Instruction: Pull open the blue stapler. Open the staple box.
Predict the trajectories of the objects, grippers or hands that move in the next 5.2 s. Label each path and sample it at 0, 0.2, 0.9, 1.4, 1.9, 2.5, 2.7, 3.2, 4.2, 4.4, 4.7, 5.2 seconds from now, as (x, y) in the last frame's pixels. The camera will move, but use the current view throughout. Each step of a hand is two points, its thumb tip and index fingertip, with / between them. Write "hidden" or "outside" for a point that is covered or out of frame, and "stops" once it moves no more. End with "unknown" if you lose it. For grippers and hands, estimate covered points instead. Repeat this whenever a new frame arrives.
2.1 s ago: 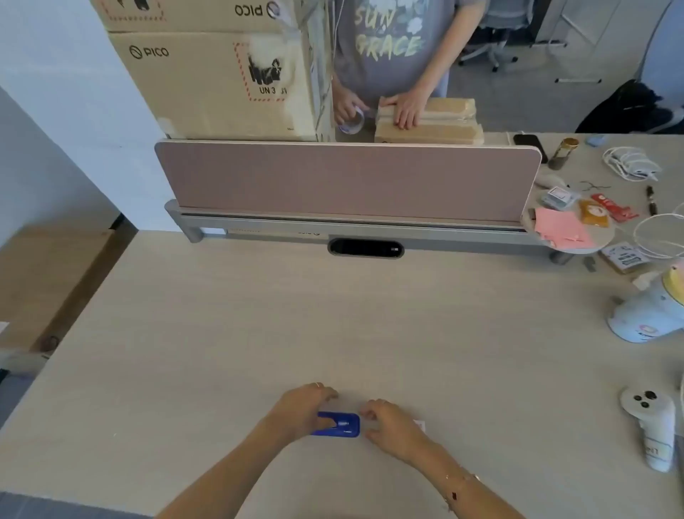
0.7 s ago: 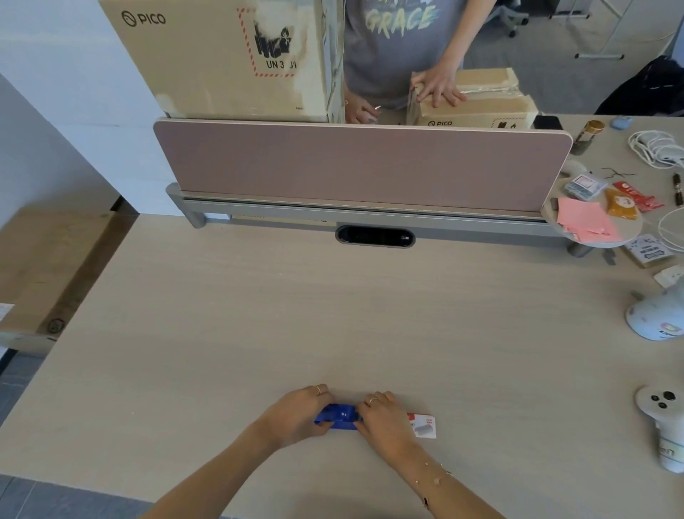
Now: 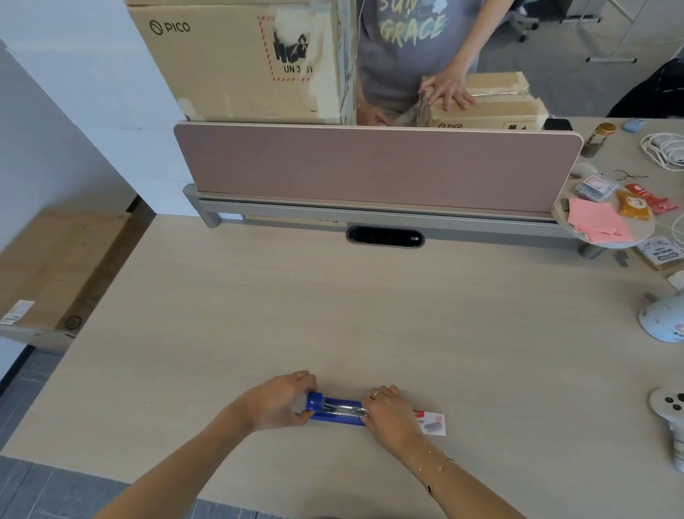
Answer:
blue stapler: (338, 410) (333, 411) (322, 406) (321, 401) (326, 400) (342, 413) stops
left hand: (310, 408)/(313, 393) (297, 406)/(299, 394) (270, 399)/(270, 392) (274, 399)/(273, 393) (294, 407)/(295, 388) (374, 408)/(378, 382) (390, 423)/(392, 392) (405, 424)/(400, 404) (382, 422)/(380, 404) (381, 422)/(380, 403) (389, 430)/(387, 410) (390, 416)/(393, 403)
right hand: (370, 440)/(369, 425) (370, 442)/(369, 427) (370, 438)/(370, 422) (364, 410)/(365, 399) (375, 442)/(381, 420) (428, 419)/(423, 396) (435, 425)/(427, 400) (438, 473)/(435, 439) (437, 464)/(434, 438) stops

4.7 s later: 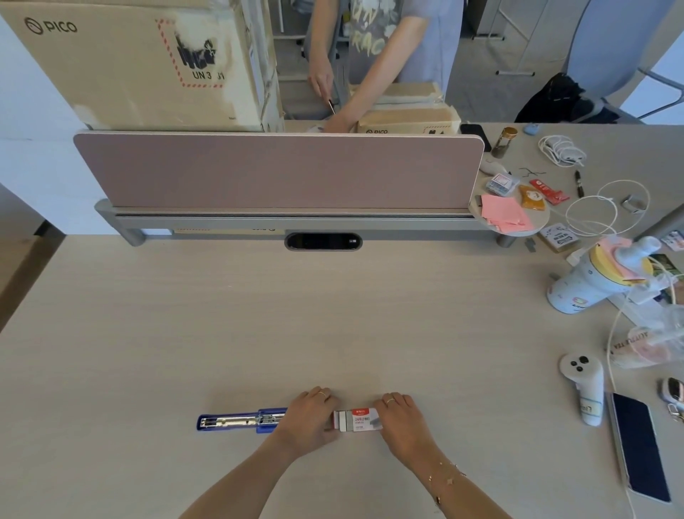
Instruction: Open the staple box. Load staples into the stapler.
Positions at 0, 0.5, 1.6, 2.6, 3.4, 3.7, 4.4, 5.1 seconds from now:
blue stapler: (260, 421) (260, 421) (260, 421) (260, 421) (260, 421) (260, 421) (252, 433) (231, 430)
red and white staple box: (363, 419) (363, 419) (358, 434) (321, 442) stops
silver strip of staples: hidden hidden (345, 408) (309, 401) (306, 416) (307, 417) (304, 417) hidden
left hand: (337, 433)/(334, 414) (338, 419)/(340, 406) (336, 394)/(342, 403) (299, 405)/(300, 394) (292, 412)/(292, 410) (293, 411)/(291, 414) (279, 419)/(280, 417) (209, 430)/(214, 425)
right hand: (388, 457)/(381, 429) (389, 459)/(381, 431) (354, 425)/(360, 413) (323, 413)/(323, 410) (314, 411)/(311, 409) (313, 413)/(312, 410) (324, 438)/(321, 423) (314, 418)/(316, 407)

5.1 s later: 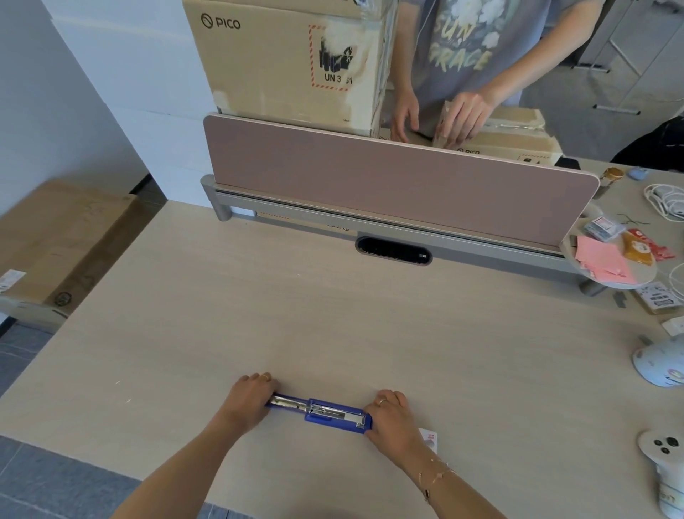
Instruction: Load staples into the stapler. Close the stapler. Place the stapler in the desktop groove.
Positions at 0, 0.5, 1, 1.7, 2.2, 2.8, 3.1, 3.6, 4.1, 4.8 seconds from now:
blue stapler: (326, 413) (338, 426) (375, 438) (405, 433) (403, 433) (403, 424) (398, 420) (385, 420) (375, 409) (396, 357)
left hand: (263, 405)/(268, 401) (291, 406)/(298, 382) (334, 414)/(341, 399) (350, 415)/(355, 405) (337, 412)/(344, 401) (338, 412)/(344, 402) (338, 412)/(344, 402) (321, 411)/(326, 394) (317, 411)/(320, 399) (337, 371)/(336, 364)
right hand: (362, 421)/(364, 411) (365, 463)/(371, 442) (373, 462)/(373, 444) (374, 452)/(371, 434) (368, 417)/(370, 403) (370, 415)/(372, 406) (371, 418)/(371, 409) (369, 415)/(364, 402) (365, 426)/(358, 392) (387, 384)/(379, 371)

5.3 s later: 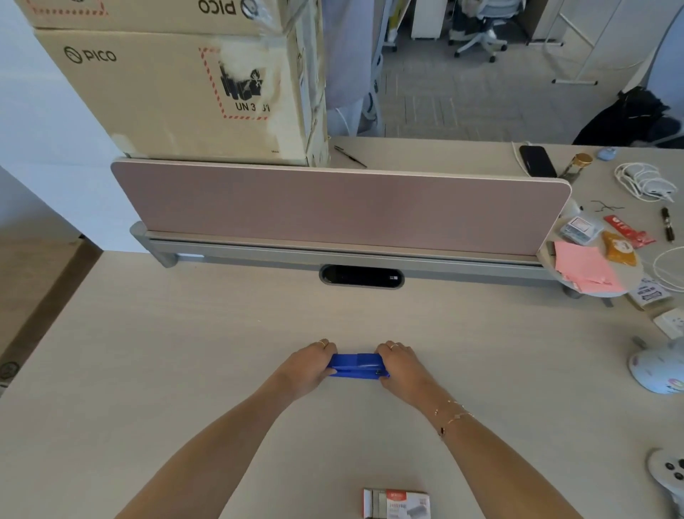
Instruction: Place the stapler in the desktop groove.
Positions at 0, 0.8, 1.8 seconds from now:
blue stapler: (357, 366) (367, 301) (364, 295)
left hand: (334, 364)/(331, 357) (346, 300)/(345, 293) (346, 294)/(346, 286)
right hand: (384, 367)/(377, 354) (389, 301)/(384, 293) (389, 296)/(381, 285)

